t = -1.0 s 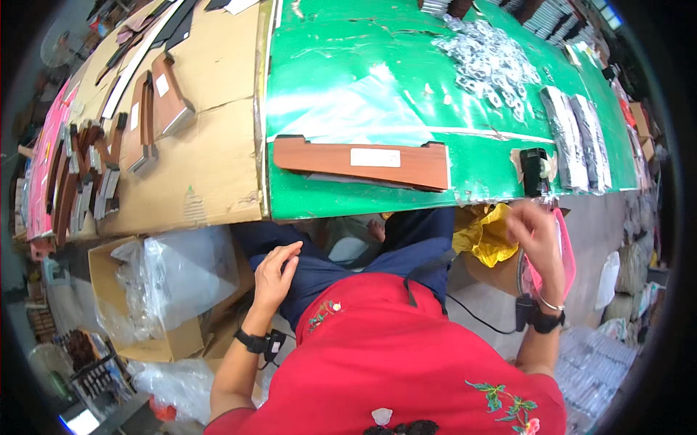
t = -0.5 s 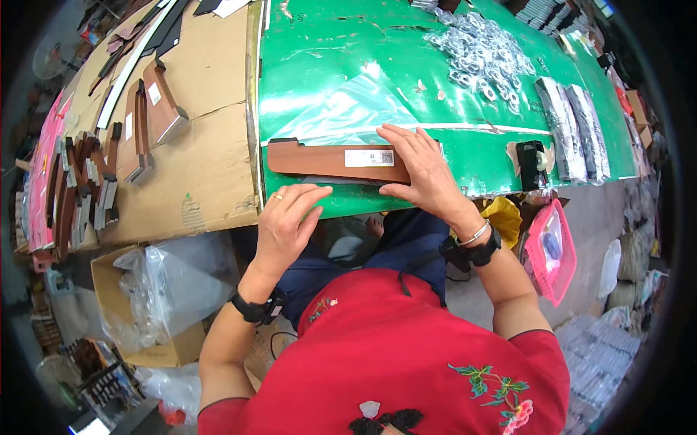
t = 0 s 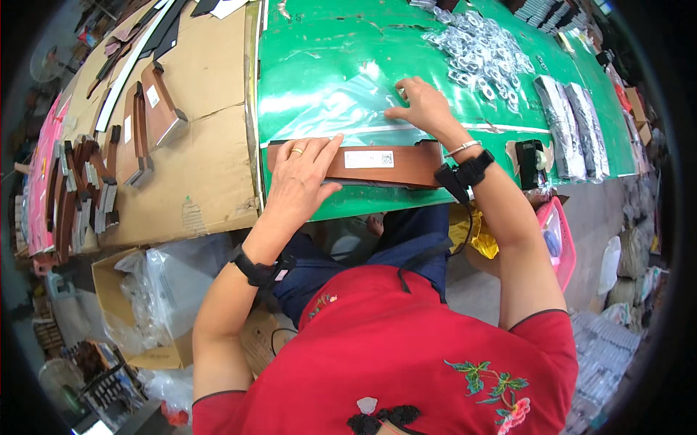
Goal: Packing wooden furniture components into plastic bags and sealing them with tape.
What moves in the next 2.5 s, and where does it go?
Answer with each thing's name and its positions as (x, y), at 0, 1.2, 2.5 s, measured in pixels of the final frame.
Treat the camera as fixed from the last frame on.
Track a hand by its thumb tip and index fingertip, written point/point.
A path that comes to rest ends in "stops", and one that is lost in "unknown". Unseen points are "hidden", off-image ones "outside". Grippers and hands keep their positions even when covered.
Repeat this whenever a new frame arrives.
clear plastic bag: (351, 111) (364, 191) hidden
left hand: (333, 182)/(341, 140) (311, 174)/(312, 133) (153, 280)/(138, 284)
right hand: (389, 112)/(399, 85) (389, 231)/(376, 225) (347, 203)/(333, 194)

